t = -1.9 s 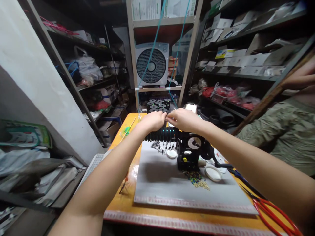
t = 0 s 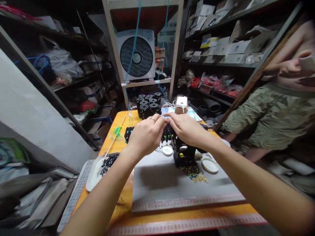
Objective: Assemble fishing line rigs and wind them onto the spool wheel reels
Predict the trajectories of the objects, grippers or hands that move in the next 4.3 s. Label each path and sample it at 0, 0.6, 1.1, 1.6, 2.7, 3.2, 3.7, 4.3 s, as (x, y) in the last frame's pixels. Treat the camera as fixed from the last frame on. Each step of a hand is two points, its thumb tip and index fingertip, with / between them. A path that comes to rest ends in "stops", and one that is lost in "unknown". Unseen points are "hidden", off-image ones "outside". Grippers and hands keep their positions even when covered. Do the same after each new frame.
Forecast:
left hand: (166, 126)/(167, 124) (172, 125)/(166, 125) (172, 121)/(166, 125) (171, 120)/(167, 125) (172, 121)/(167, 124) (172, 120)/(168, 124) (171, 118)/(168, 125) (170, 118)/(167, 125)
right hand: (168, 119)/(164, 118) (213, 181)/(210, 181) (188, 172)/(185, 173) (190, 172)/(184, 173) unknown

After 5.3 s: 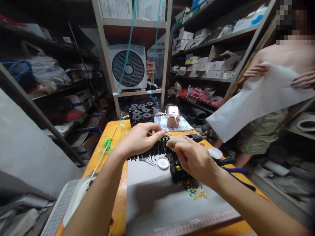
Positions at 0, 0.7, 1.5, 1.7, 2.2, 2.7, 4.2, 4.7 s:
left hand: (165, 133)/(162, 139) (167, 133)/(163, 139) (169, 134)/(163, 138) (169, 134)/(163, 139) (167, 133)/(168, 137) (167, 134)/(167, 137) stops
right hand: (178, 149)/(172, 154) (178, 158)/(167, 155) (180, 183)/(176, 185) (180, 184)/(178, 185) (183, 187)/(180, 191) (183, 143)/(187, 141) (179, 153)/(173, 155) (191, 170)/(174, 158)

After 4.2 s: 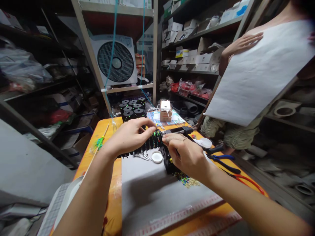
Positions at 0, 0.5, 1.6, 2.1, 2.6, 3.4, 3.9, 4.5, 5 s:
left hand: (156, 128)/(156, 131) (156, 128)/(157, 131) (146, 149)/(151, 131) (147, 151)/(150, 132) (148, 151)/(150, 131) (150, 151)/(151, 132) (149, 150)/(151, 132) (148, 149)/(143, 131) (148, 148)/(146, 131)
right hand: (170, 146)/(164, 149) (182, 161)/(165, 152) (179, 178)/(176, 181) (179, 178)/(177, 182) (174, 175)/(171, 178) (161, 143)/(154, 140) (160, 143)/(152, 145) (160, 139)/(157, 141) (159, 134)/(154, 137)

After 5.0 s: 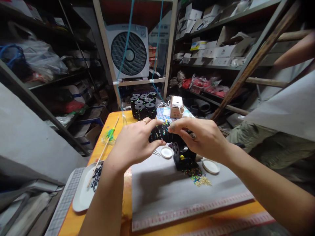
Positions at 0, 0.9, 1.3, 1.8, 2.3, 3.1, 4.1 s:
right hand: (177, 129)/(173, 131) (178, 144)/(167, 144) (186, 154)/(169, 146) (186, 174)/(183, 177) (180, 182)/(177, 187) (170, 131)/(164, 133) (171, 136)/(166, 137)

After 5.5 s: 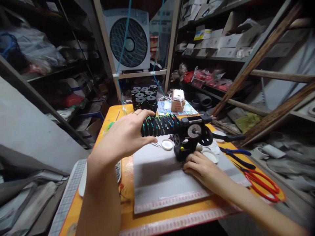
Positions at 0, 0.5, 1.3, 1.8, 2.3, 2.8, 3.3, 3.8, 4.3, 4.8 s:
row of black spools on a spindle: (153, 127) (151, 127) (147, 127) (145, 127) (145, 127) (143, 128) (142, 129) (142, 129) (151, 128) (154, 126)
left hand: (155, 138)/(155, 115) (154, 136)/(157, 117) (153, 136)/(155, 117) (153, 136)/(156, 120) (152, 136)/(155, 119) (152, 136)/(155, 119) (151, 136)/(155, 120) (150, 135)/(155, 120) (155, 139)/(159, 119) (153, 136)/(160, 120)
right hand: (186, 168)/(185, 172) (176, 134)/(173, 133) (161, 126)/(159, 128) (161, 127)/(158, 129) (160, 129)/(157, 130) (161, 127)/(158, 130) (159, 128)/(156, 130) (161, 132)/(154, 132) (190, 154)/(185, 148) (182, 166)/(180, 169)

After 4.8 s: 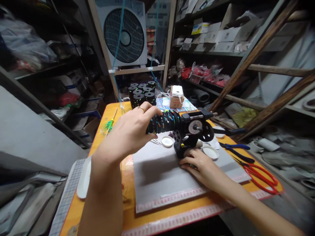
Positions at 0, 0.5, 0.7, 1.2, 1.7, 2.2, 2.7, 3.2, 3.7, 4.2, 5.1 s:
row of black spools on a spindle: (155, 123) (154, 123) (154, 123) (151, 124) (149, 123) (149, 123) (148, 124) (154, 122) (160, 120) (150, 126) hidden
black winder crank handle: (229, 133) (229, 133) (229, 133) (229, 133) (229, 133) (229, 133) (229, 133) (229, 133) (234, 130) (231, 141) (220, 143)
left hand: (154, 133)/(161, 117) (157, 132)/(160, 113) (157, 132)/(160, 114) (158, 131)/(159, 113) (157, 132)/(159, 114) (157, 133)/(159, 114) (157, 133)/(158, 114) (166, 121)/(158, 113) (166, 119)/(160, 113) (117, 127)/(121, 117) unknown
right hand: (183, 163)/(181, 166) (180, 164)/(178, 166) (179, 162)/(177, 165) (166, 117)/(163, 119) (165, 118)/(162, 121) (166, 120)/(162, 123) (168, 127)/(158, 126) (222, 125)/(222, 106) (238, 126)/(226, 129) (234, 138)/(230, 144) (231, 144)/(217, 141)

